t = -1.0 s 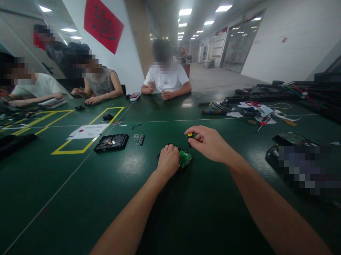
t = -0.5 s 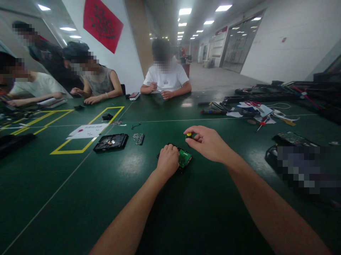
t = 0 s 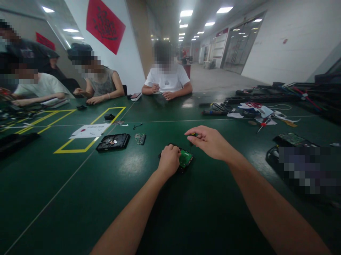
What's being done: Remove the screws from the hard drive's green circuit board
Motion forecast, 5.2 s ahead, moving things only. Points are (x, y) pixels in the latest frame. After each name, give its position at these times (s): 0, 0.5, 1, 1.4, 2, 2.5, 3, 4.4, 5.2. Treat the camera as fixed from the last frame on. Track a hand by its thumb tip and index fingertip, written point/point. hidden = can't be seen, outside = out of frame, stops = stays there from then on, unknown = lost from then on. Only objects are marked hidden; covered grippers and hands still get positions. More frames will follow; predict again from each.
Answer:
yellow and black screwdriver: (192, 139) (192, 138) (194, 138) (194, 140) (197, 138) (188, 140) (188, 139) (187, 141) (179, 138)
left hand: (178, 153)/(180, 154) (188, 163)/(183, 152) (188, 167)/(185, 154) stops
right hand: (190, 138)/(186, 136) (190, 137)/(188, 134) (195, 135)/(190, 133) (195, 137)/(186, 133) (195, 136)/(193, 134) (186, 138)/(185, 136) (187, 137)/(186, 134) (184, 138)/(184, 135) (174, 138)/(176, 134)

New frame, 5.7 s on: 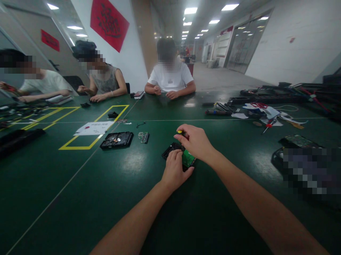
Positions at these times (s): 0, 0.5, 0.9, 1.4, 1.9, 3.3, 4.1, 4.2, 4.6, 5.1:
yellow and black screwdriver: (182, 137) (185, 137) (185, 140) (186, 140) (185, 138) (187, 140) (184, 140) (184, 140) (185, 140) (188, 140)
right hand: (176, 135)/(177, 134) (185, 134)/(180, 131) (183, 134)/(181, 132) (183, 136)/(183, 134) (184, 136)/(182, 133) (183, 136)/(182, 135) (184, 138)/(179, 136) (184, 138)/(180, 135) (184, 139)/(179, 134) (187, 138)/(184, 135)

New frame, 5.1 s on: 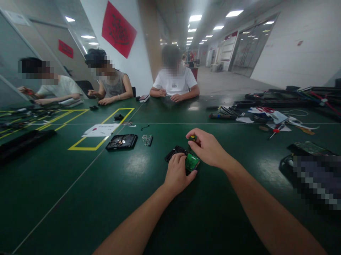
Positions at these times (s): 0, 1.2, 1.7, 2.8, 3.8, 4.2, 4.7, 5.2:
yellow and black screwdriver: (191, 143) (206, 140) (206, 139) (206, 139) (205, 140) (203, 140) (197, 143) (197, 143)
left hand: (195, 169)/(189, 156) (194, 169)/(189, 158) (185, 157)/(186, 158) (185, 155)/(186, 158) (186, 157)/(185, 158) (186, 155)/(186, 157) (190, 167)/(187, 157) (194, 174)/(188, 156)
right hand: (190, 142)/(186, 139) (204, 140)/(202, 137) (203, 140)/(201, 138) (202, 141)/(201, 138) (202, 141)/(200, 139) (200, 142)/(198, 139) (195, 144)/(193, 141) (194, 143)/(193, 140)

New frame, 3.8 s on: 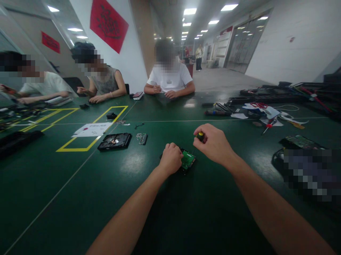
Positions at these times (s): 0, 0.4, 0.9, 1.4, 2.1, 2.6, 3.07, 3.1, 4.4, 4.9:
yellow and black screwdriver: (200, 137) (198, 138) (192, 141) (192, 141) (183, 140) (183, 138) (184, 138) (184, 138) (179, 137) (179, 141)
left hand: (182, 154)/(181, 156) (182, 153)/(182, 155) (186, 165)/(183, 155) (190, 172)/(184, 154) stops
right hand: (197, 139)/(195, 136) (195, 139)/(193, 137) (190, 141)/(188, 138) (189, 141)/(188, 138) (181, 141)/(177, 135) (178, 139)/(178, 135) (178, 135)/(180, 131) (179, 135)/(179, 131) (179, 135)/(173, 131) (177, 136)/(177, 138)

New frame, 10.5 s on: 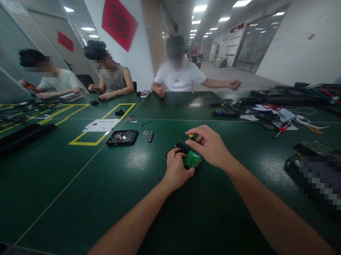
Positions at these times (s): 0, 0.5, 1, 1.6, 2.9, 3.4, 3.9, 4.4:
yellow and black screwdriver: (190, 141) (190, 141) (192, 139) (202, 134) (205, 137) (207, 138) (210, 136) (212, 137)
left hand: (191, 168)/(187, 155) (191, 168)/(187, 155) (192, 168)/(186, 156) (193, 168)/(187, 154) (188, 154)/(188, 155) stops
right hand: (189, 141)/(186, 135) (190, 139)/(186, 133) (192, 139)/(187, 132) (202, 133)/(197, 126) (205, 136)/(200, 130) (206, 137)/(202, 132) (207, 134)/(205, 128) (206, 134)/(208, 131)

